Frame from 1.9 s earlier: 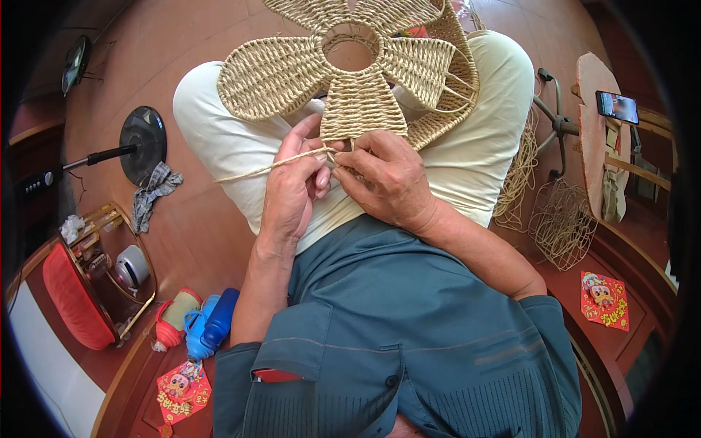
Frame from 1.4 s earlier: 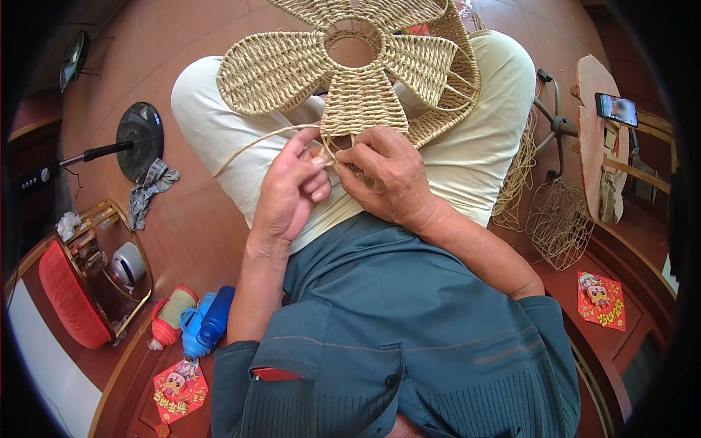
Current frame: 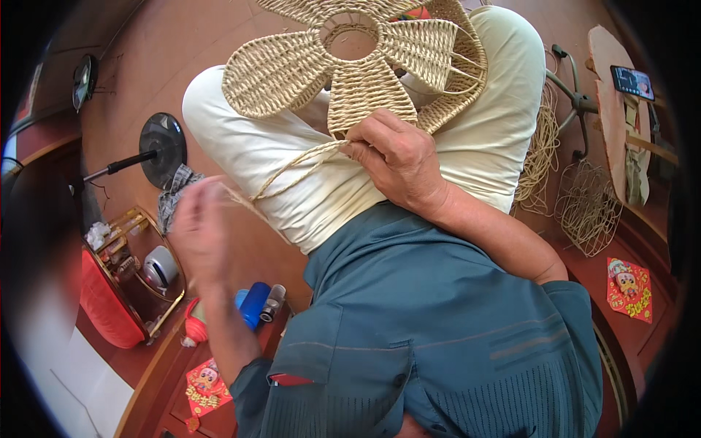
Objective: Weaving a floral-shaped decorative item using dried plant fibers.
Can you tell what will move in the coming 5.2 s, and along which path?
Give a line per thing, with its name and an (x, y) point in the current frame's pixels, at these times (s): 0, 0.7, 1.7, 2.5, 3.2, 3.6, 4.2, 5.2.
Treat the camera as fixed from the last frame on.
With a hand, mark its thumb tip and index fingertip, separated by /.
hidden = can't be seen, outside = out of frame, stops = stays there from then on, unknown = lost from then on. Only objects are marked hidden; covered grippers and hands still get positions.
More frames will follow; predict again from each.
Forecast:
flower-shaped woven basket: (353, 53) (352, 52) (348, 53) (351, 53) (348, 52) (348, 53) (350, 53) (356, 36)
long twisted fiber strand: (279, 173) (246, 186) (273, 153) (276, 154) (287, 157) (453, 92) (495, 73) (409, 69)
left hand: (209, 191)/(210, 183) (175, 217)/(175, 213) (350, 152)/(344, 144) (364, 160)/(362, 148) (363, 166)/(353, 144) (376, 150)/(379, 135) (397, 143)/(399, 133) (396, 168)/(398, 145)
right hand: (347, 149)/(355, 144) (349, 145)/(357, 140) (354, 135)/(362, 131) (378, 147)/(369, 120) (380, 140)/(389, 121) (487, 103)/(490, 94) (472, 136)/(475, 108) (397, 132)/(415, 55)

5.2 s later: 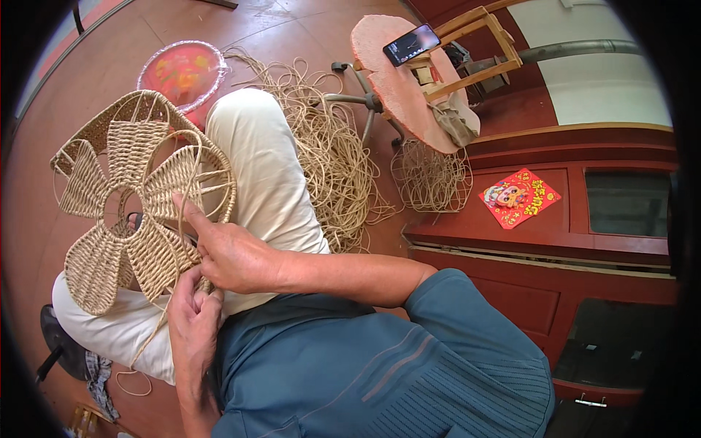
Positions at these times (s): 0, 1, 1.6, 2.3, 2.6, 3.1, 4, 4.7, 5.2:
flower-shaped woven basket: (134, 199) (134, 221) (133, 218) (128, 222) (132, 218) (134, 219) (133, 206) (127, 211) (132, 221)
long twisted fiber strand: (184, 203) (155, 330) (277, 186) (255, 159) (250, 173) (326, 146) (265, 182) (259, 196) (273, 213)
left hand: (217, 293)/(211, 270) (218, 289)/(203, 268) (221, 254)/(217, 258) (190, 269)/(186, 271) (184, 268)/(179, 270) (189, 269)/(184, 269) (203, 279)/(199, 262) (202, 288)/(185, 265) (211, 280)/(187, 243)
right hand: (203, 261)/(182, 188) (218, 264)/(205, 224) (373, 124)/(374, 112) (367, 143)/(363, 126) (262, 224)/(260, 212) (503, 109)/(503, 109) (216, 252)/(186, 220) (208, 267)/(179, 225) (224, 265)/(212, 234)

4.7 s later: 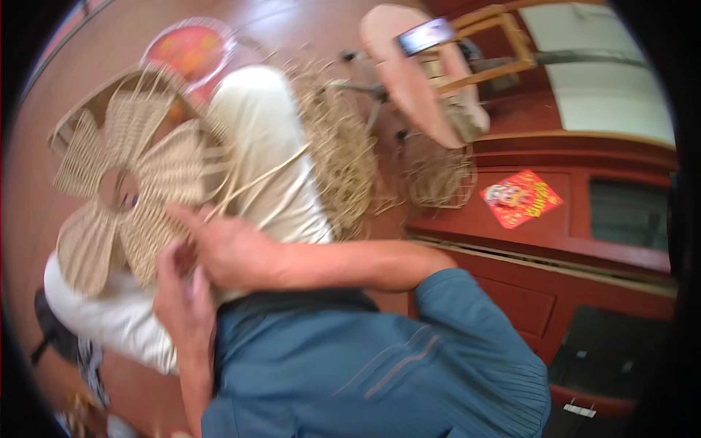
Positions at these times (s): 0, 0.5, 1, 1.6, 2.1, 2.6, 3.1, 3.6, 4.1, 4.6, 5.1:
long twisted fiber strand: (268, 175) (283, 194) (260, 199) (303, 186) (344, 184) (314, 161) (276, 173) (259, 170) (256, 172) (257, 182) (254, 179)
left hand: (201, 266)/(185, 240) (211, 259)/(189, 218) (223, 246)/(209, 237) (226, 237)/(218, 243) (225, 236)/(219, 244) (199, 236)/(193, 237) (186, 245)/(182, 248) (185, 248)/(180, 252) (180, 246)/(174, 247) (168, 266)/(161, 247) (186, 255)/(180, 228)
right hand: (208, 245)/(182, 199) (226, 244)/(217, 210) (308, 189)/(296, 158) (402, 154)/(406, 138) (481, 155)/(481, 154) (466, 148)/(470, 138) (358, 149)/(352, 144) (428, 122)/(424, 106) (217, 259)/(196, 245) (206, 267)/(205, 255) (205, 265)/(209, 248)

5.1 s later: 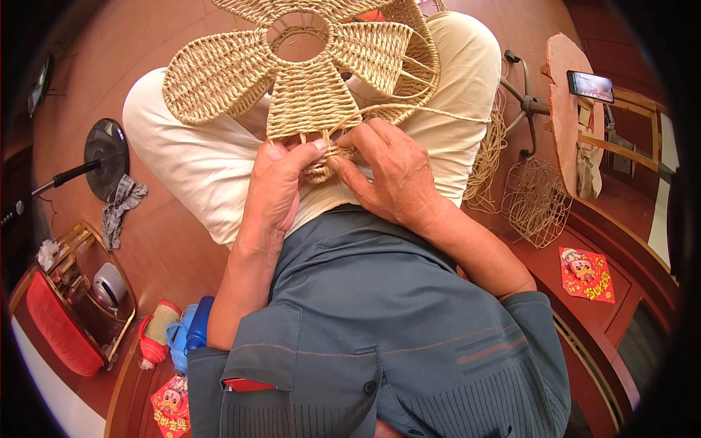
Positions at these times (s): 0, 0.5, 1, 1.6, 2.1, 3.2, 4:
long twisted fiber strand: (433, 111) (439, 125) (435, 132) (228, 161) (165, 224) (168, 211) (223, 178)
left hand: (321, 142)/(322, 115) (304, 144)/(308, 112) (276, 146)/(278, 124) (172, 188)/(179, 158) (66, 296)/(72, 289) (53, 288)/(58, 292) (272, 147)/(269, 119)
right hand: (337, 162)/(353, 148) (338, 163)/(353, 150) (324, 165)/(313, 146) (296, 165)/(283, 153) (278, 172)/(283, 169) (282, 150)/(287, 138) (294, 168)/(296, 160)

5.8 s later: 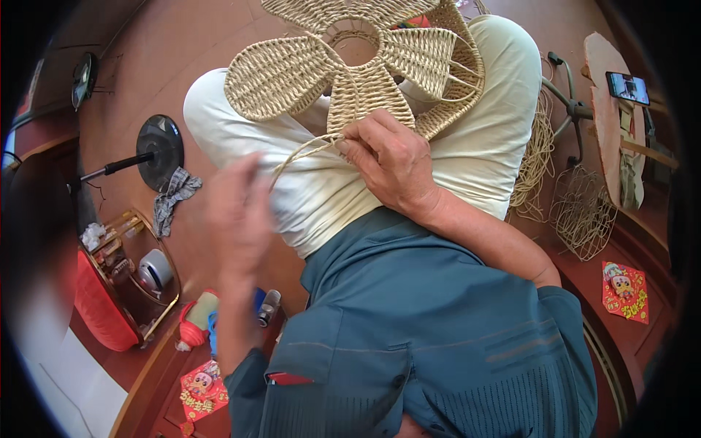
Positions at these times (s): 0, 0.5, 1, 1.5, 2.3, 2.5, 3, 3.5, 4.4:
long twisted fiber strand: (296, 155) (232, 176) (269, 142) (273, 149) (279, 156) (276, 156) (280, 161) (282, 162) (449, 92)
left hand: (249, 178)/(242, 158) (121, 219)/(119, 214) (165, 201)/(160, 181) (335, 167)/(344, 147) (370, 167)/(366, 149) (368, 168)/(369, 152) (363, 169)/(353, 150) (361, 170)/(351, 149) (388, 152)/(399, 140)
right hand: (341, 148)/(348, 141) (345, 142)/(351, 134) (351, 138)/(358, 133) (352, 134)/(356, 128) (378, 148)/(379, 145) (374, 143)/(378, 144) (379, 149)/(380, 144) (369, 146)/(372, 152) (500, 126)/(502, 103)

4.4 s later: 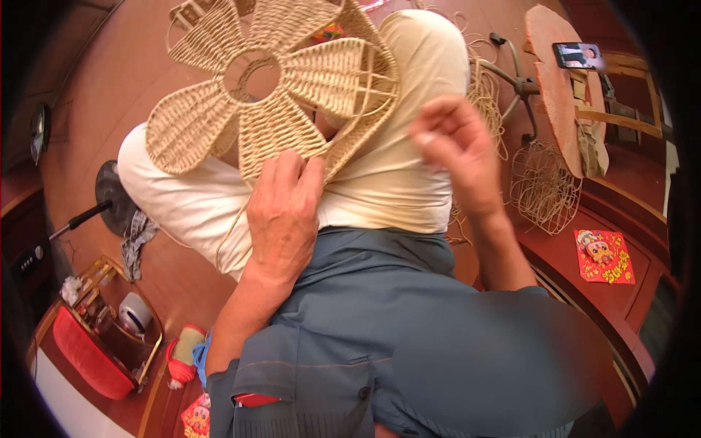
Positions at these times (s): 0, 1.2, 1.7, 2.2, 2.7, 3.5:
long twisted fiber strand: (364, 104) (305, 54) (263, 135) (255, 142) (412, 120) (428, 118)
left hand: (307, 180)/(316, 166) (323, 202)/(317, 173) (319, 193)/(310, 161) (319, 190)/(312, 163) (347, 160)/(338, 163) (308, 152)/(301, 160)
right hand: (420, 132)/(421, 106) (318, 161)/(298, 113) (339, 159)/(350, 129) (334, 165)/(347, 144) (499, 105)/(498, 94) (584, 133)/(588, 127)

